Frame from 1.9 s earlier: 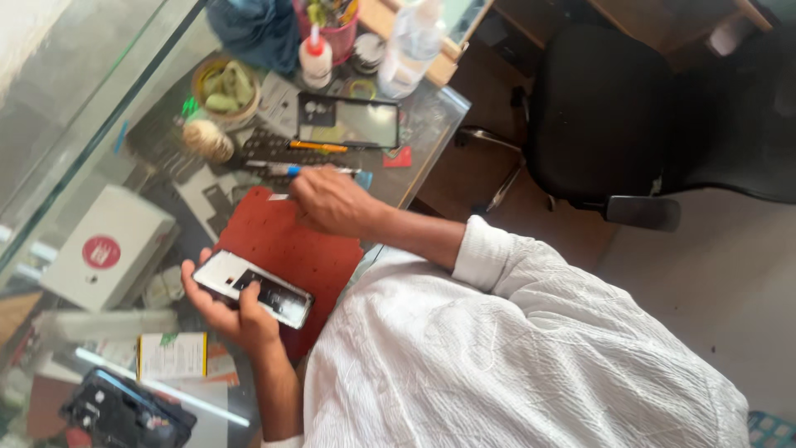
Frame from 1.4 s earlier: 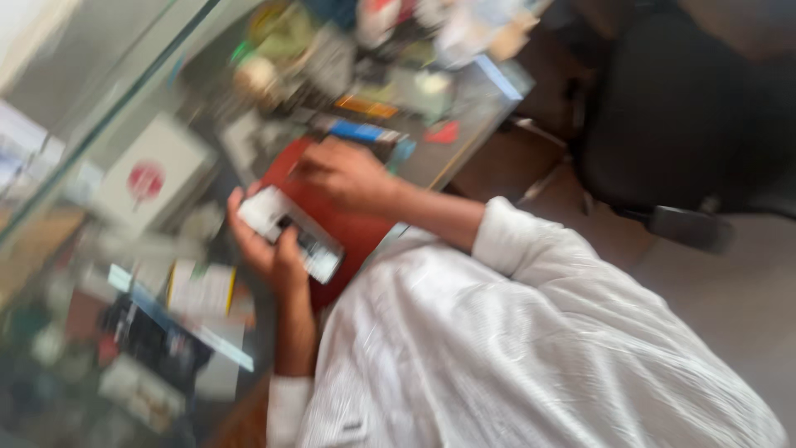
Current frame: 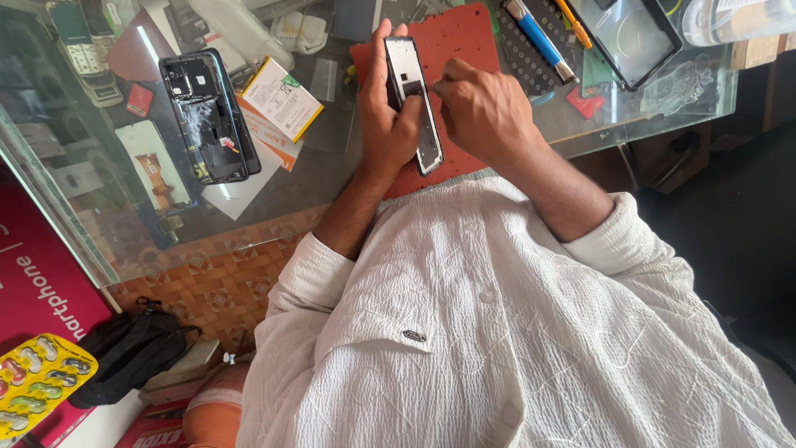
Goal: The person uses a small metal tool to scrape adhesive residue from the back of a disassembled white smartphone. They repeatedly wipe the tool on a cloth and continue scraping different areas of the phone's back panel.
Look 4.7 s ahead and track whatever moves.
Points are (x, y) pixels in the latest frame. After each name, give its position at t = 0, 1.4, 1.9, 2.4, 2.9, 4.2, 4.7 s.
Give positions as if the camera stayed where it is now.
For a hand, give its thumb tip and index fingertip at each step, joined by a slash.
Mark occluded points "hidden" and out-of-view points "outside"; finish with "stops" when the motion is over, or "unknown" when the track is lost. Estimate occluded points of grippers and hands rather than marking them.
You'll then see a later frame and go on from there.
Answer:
thin metal scraping tool: (438, 90) (434, 66) (456, 123) (433, 49) (437, 51) (430, 44) (455, 138)
right hand: (442, 102)/(436, 92) (443, 78)/(438, 72) (461, 126)/(457, 127) (440, 70)/(428, 48) (436, 66)/(427, 41) (438, 60)/(430, 45) (463, 153)/(448, 143)

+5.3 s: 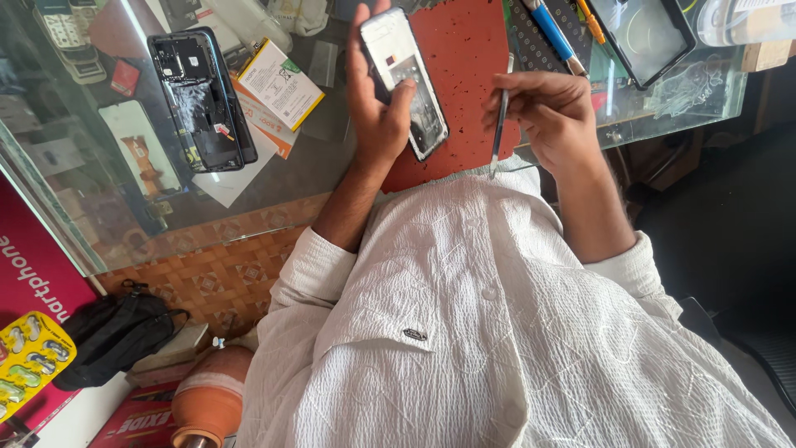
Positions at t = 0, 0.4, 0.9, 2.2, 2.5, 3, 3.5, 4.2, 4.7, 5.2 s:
disassembled white smartphone: (404, 85) (382, 86) (394, 107) (409, 135) (411, 136) (411, 136) (384, 96) stops
thin metal scraping tool: (501, 117) (502, 140) (496, 144) (490, 150) (487, 149) (485, 142) (482, 136) (486, 137) (479, 133) (415, 74)
left hand: (403, 83)/(359, 18) (392, 89)/(328, 56) (406, 109)/(355, 90) (421, 125)/(391, 145) (423, 128)/(392, 146) (423, 126)/(395, 145) (392, 98)/(338, 73) (397, 99)/(340, 69) (395, 97)/(340, 62) (393, 98)/(340, 51)
right hand: (513, 106)/(495, 87) (492, 126)/(479, 115) (475, 128)/(475, 122) (468, 135)/(473, 131) (465, 132)/(471, 129) (465, 129)/(475, 130) (457, 121)/(465, 116) (461, 121)/(470, 117) (449, 113)/(456, 110) (382, 61)/(384, 49)

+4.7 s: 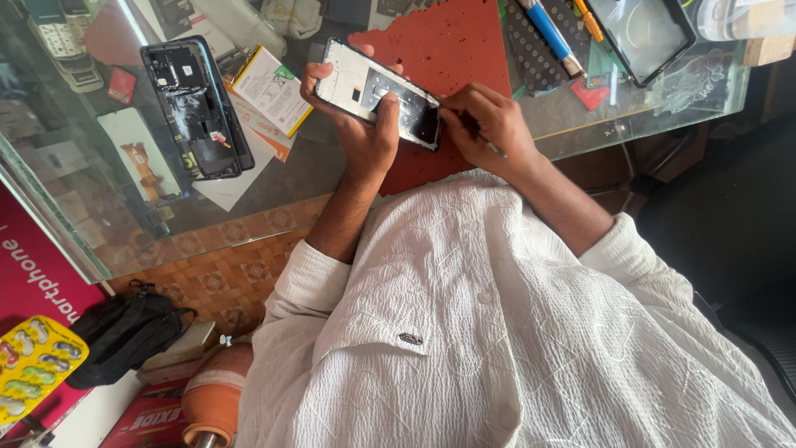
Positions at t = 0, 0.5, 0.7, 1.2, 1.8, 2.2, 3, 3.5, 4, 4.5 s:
disassembled white smartphone: (378, 95) (381, 94) (381, 93) (383, 92) (383, 94) (384, 93) (386, 93) (393, 112) (403, 131) (386, 104)
thin metal scraping tool: (475, 132) (409, 74) (403, 64) (408, 66) (405, 69) (404, 73) (423, 86) (491, 137) (488, 146) (499, 108)
left hand: (390, 97)/(332, 64) (388, 98)/(333, 52) (390, 96)/(334, 53) (390, 97)/(337, 55) (390, 101)/(341, 57) (392, 95)/(342, 57) (395, 98)/(346, 57) (405, 111)/(358, 91) (414, 124)/(377, 126) (395, 104)/(336, 69)
right hand: (445, 112)/(452, 109) (375, 62)/(376, 50) (363, 56)/(362, 42) (372, 54)/(370, 38) (369, 57)/(367, 41) (371, 56)/(378, 52) (393, 70)/(397, 62) (465, 124)/(477, 126) (463, 132)/(476, 135) (476, 85)/(484, 84)

